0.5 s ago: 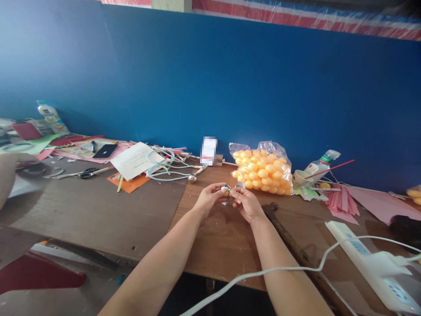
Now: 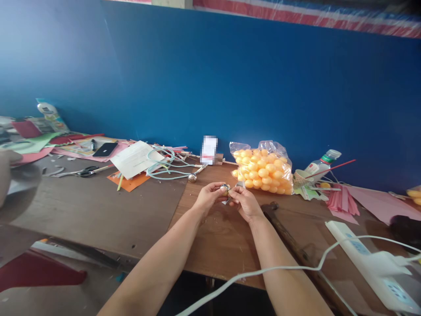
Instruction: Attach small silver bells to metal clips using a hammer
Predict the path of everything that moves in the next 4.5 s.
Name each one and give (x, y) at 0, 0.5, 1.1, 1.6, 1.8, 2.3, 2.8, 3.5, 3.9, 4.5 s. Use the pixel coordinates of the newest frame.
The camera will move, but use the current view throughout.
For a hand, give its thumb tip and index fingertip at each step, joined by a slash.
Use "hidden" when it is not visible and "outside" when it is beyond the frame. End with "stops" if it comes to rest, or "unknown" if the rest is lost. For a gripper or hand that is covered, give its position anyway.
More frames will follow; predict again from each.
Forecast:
small silver bell with yellow ball: (225, 189) (225, 189) (226, 189) (225, 186) (223, 187) (225, 187) (229, 191) (227, 190) (223, 187) (216, 181)
claw hammer with wooden handle: (296, 248) (296, 248) (296, 248) (296, 248) (296, 248) (293, 244) (265, 247) (255, 241) (263, 240) (292, 239)
left hand: (227, 188)/(225, 184) (227, 188)/(225, 184) (226, 188)/(226, 185) (221, 182)/(226, 183) (223, 184)/(225, 183) (222, 183)/(225, 185) (225, 187)/(229, 185) (225, 186)/(228, 184) (221, 182)/(223, 182) (213, 179)/(214, 179)
right hand: (230, 191)/(232, 193) (230, 190)/(233, 193) (230, 189)/(233, 191) (257, 178)/(256, 186) (263, 202)/(264, 206) (285, 239)/(289, 240) (259, 233)/(252, 228) (247, 230)/(243, 225) (255, 232)/(253, 228) (287, 235)/(290, 233)

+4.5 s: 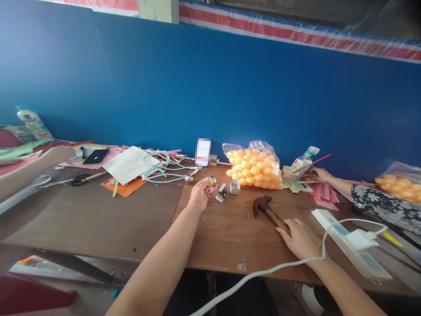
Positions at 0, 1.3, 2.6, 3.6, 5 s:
small silver bell with yellow ball: (212, 181) (213, 183) (216, 185) (219, 186) (219, 187)
left hand: (209, 179)/(210, 179) (209, 181)/(213, 182) (211, 183)/(217, 185) (216, 184)/(218, 182) (218, 184)/(218, 183)
right hand: (279, 225)/(282, 224) (227, 185)/(228, 189) (225, 183)/(224, 186) stops

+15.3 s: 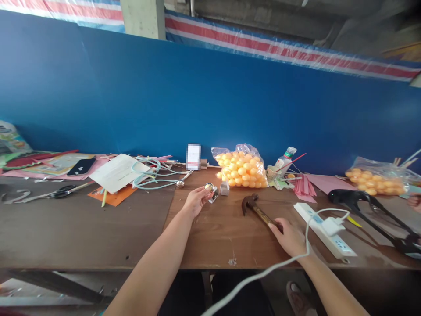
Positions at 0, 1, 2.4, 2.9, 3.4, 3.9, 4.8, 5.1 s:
claw hammer with wooden handle: (274, 228) (240, 221) (267, 222) stops
left hand: (211, 188)/(211, 187) (210, 187)/(211, 186) (203, 185)/(203, 185) (204, 185)/(204, 185) (204, 184)/(203, 185) (204, 186)/(203, 186) (202, 183)/(205, 184) (202, 184)/(206, 185)
right hand: (272, 224)/(275, 221) (233, 217)/(230, 216) (243, 205)/(240, 203) (212, 193)/(212, 196) (215, 192)/(215, 195) (215, 195)/(214, 196) (214, 182)/(215, 185) (214, 183)/(215, 184)

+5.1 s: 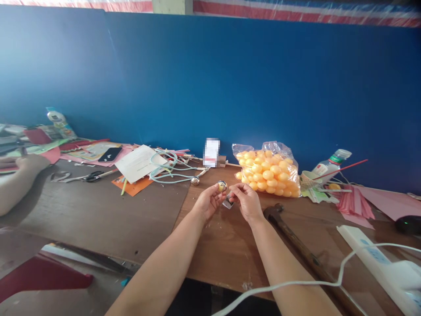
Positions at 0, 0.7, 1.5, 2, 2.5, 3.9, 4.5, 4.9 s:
left hand: (218, 185)/(223, 186) (225, 189)/(223, 181) (231, 193)/(226, 182) stops

